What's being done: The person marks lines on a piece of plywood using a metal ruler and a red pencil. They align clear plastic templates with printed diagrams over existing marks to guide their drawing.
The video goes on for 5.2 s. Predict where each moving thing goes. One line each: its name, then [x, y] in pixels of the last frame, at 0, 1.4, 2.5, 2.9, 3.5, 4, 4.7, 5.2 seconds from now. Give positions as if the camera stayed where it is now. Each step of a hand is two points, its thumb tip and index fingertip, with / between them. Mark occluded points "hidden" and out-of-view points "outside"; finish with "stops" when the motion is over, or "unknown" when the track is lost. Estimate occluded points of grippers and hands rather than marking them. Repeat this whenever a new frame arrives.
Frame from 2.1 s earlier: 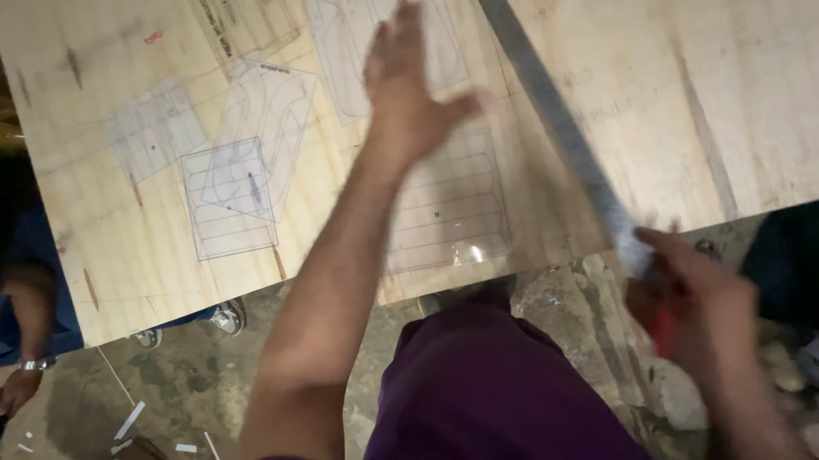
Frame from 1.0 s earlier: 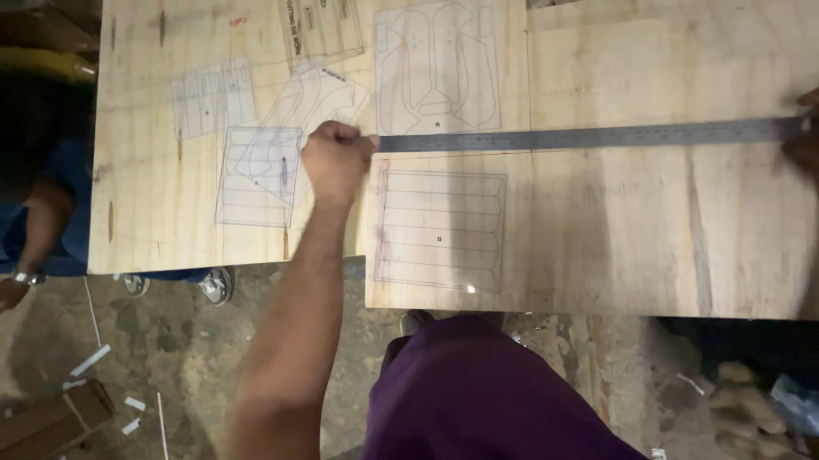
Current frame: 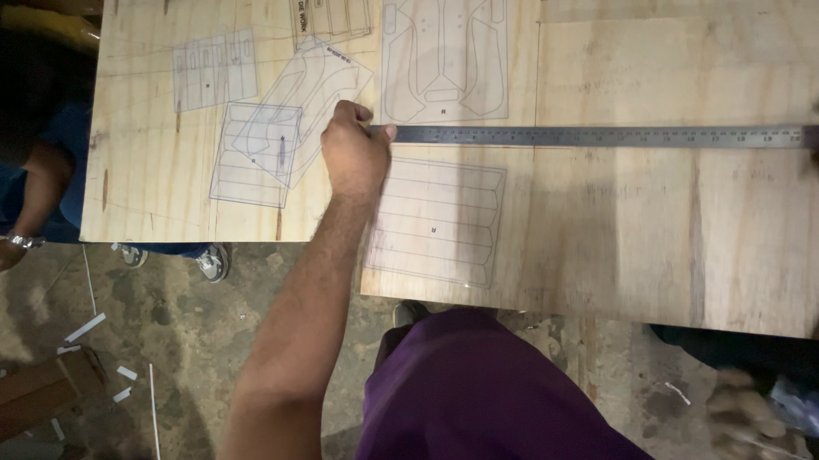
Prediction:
long metal ruler: [614, 135] [625, 133] [638, 130] [644, 131] [625, 222] [624, 287] [622, 282] [606, 301]
red pencil: hidden [758, 118] [748, 114] [751, 116] [786, 218] [768, 286] [764, 280] [726, 347]
left hand: [390, 129]/[365, 119] [390, 125]/[368, 120] [392, 122]/[367, 118] [392, 121]/[368, 116] [370, 203]/[349, 195] [377, 270]/[354, 258] [374, 268]/[348, 256] [330, 206]/[308, 198]
right hand: [751, 160]/[779, 133] [693, 135]/[728, 114] [688, 133]/[722, 110] [695, 132]/[726, 109] [719, 227]/[733, 204] [702, 286]/[724, 264] [697, 280]/[721, 255] [670, 349]/[687, 308]

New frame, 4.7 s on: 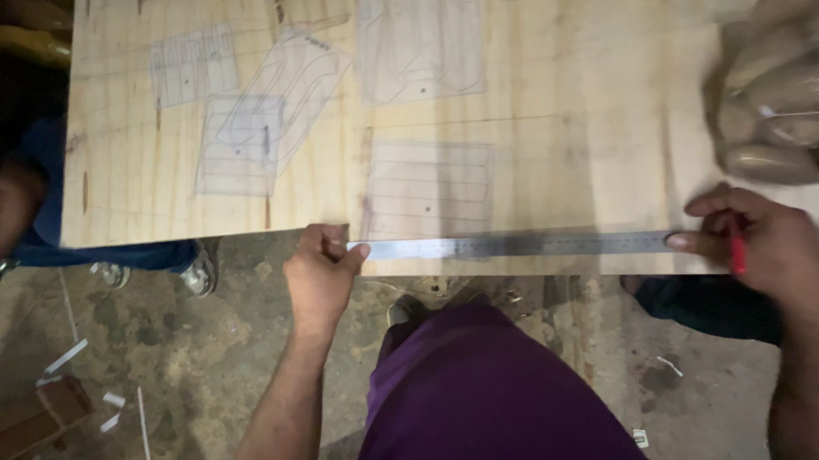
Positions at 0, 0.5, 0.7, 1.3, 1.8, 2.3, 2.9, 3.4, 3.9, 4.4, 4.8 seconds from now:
long metal ruler: [601, 243] [587, 259] [540, 252] [543, 182] [511, 166] [508, 160] [511, 161] [512, 161] [511, 161] [506, 155] [507, 152]
red pencil: [735, 234] [703, 294] [660, 334] [559, 279] [517, 236] [626, 300] [592, 305] [585, 295] [566, 297] stops
left hand: [362, 249]/[337, 238] [317, 189]/[295, 183] [295, 121]/[275, 111] [500, 147]/[495, 87] [502, 170]/[492, 62] [500, 181]/[500, 65] stops
right hand: [673, 241]/[693, 216] [652, 303]/[665, 262] [627, 317]/[628, 288] [528, 260]/[552, 239] [499, 232]/[524, 215] [586, 271]/[570, 258] [543, 281]/[546, 268] [539, 273]/[543, 262] [533, 270]/[537, 261] stops

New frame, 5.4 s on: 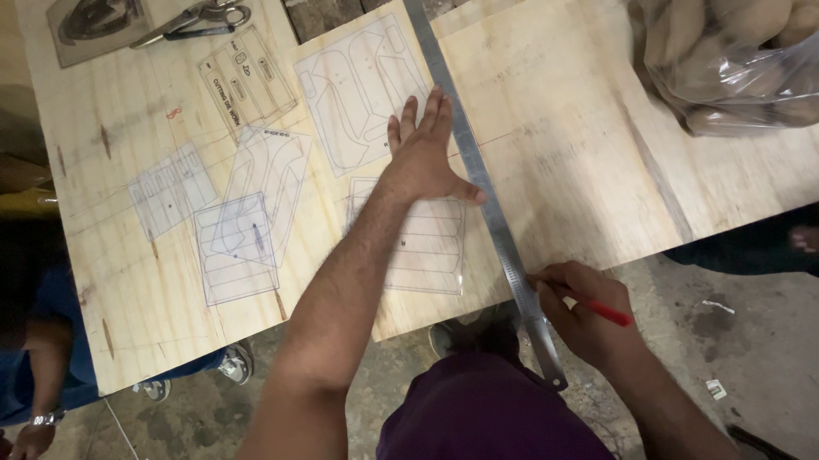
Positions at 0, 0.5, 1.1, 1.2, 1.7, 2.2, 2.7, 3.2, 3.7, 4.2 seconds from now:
red pencil: [580, 299] [580, 297] [584, 297] [584, 298] [589, 299] [602, 261] [537, 147] [526, 156] [520, 139] [572, 247]
right hand: [540, 287]/[543, 279] [543, 285]/[544, 280] [544, 286]/[543, 277] [544, 286]/[544, 276] [547, 286]/[548, 277] [546, 248]/[548, 240] [501, 153]/[499, 147] [498, 159]/[493, 152] [492, 144]/[490, 140] [538, 254]/[535, 243]

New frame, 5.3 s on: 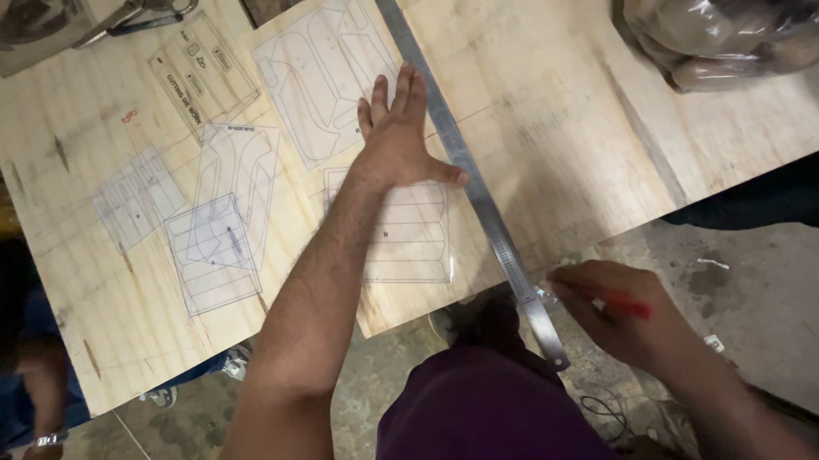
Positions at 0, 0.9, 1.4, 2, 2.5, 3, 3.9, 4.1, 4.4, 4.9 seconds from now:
long metal ruler: [459, 153] [544, 130] [523, 81] stops
red pencil: [599, 296] [648, 251] [529, 248] [496, 242] [535, 255] [511, 211] [480, 230] [478, 328] [436, 237] [351, 301]
clear plastic template with parallel stripes: [386, 227] [386, 227] [416, 233] [423, 236] [448, 264] [421, 219] [361, 194] [239, 202] [185, 222] [157, 253]
left hand: [459, 189]/[413, 74] [383, 258]/[349, 188] [424, 293]/[379, 231] [413, 339]/[372, 251] [385, 312]/[382, 297] [364, 240]/[361, 236] [292, 235]/[284, 214] [192, 256]/[183, 242] [146, 268]/[136, 258] [114, 302]/[107, 291]
right hand: [561, 299]/[554, 276] [612, 236]/[627, 215] [493, 253]/[496, 220] [472, 285]/[460, 220] [495, 264]/[492, 260] [475, 220]/[472, 208] [444, 256]/[428, 229] [451, 305]/[417, 269] [413, 240]/[403, 192] [348, 310]/[325, 250]

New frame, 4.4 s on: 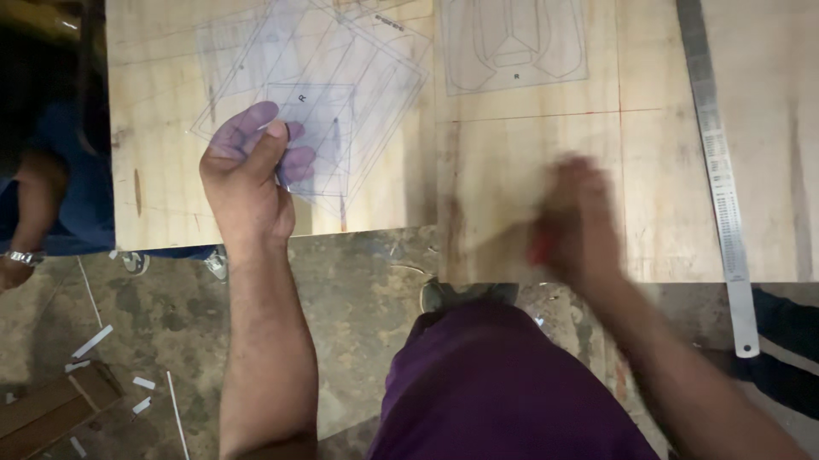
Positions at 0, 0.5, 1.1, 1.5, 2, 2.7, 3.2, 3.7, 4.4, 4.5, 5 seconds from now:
red pencil: [548, 230] [436, 253] [521, 381] [617, 229] [631, 216] [639, 211] stops
clear plastic template with parallel stripes: [307, 97] [260, 114] [425, 149] [519, 209] [531, 204] [530, 200] stops
left hand: [275, 124]/[265, 109] [229, 143]/[223, 128] [391, 162]/[389, 149] [501, 192]/[469, 145] [462, 223]/[459, 172] stops
right hand: [522, 223]/[536, 173] [429, 260]/[431, 193] [516, 338]/[468, 340] [576, 241]/[591, 200] [590, 239]/[597, 194] [597, 227]/[603, 185] [597, 219]/[600, 182] [599, 223]/[602, 183] stops

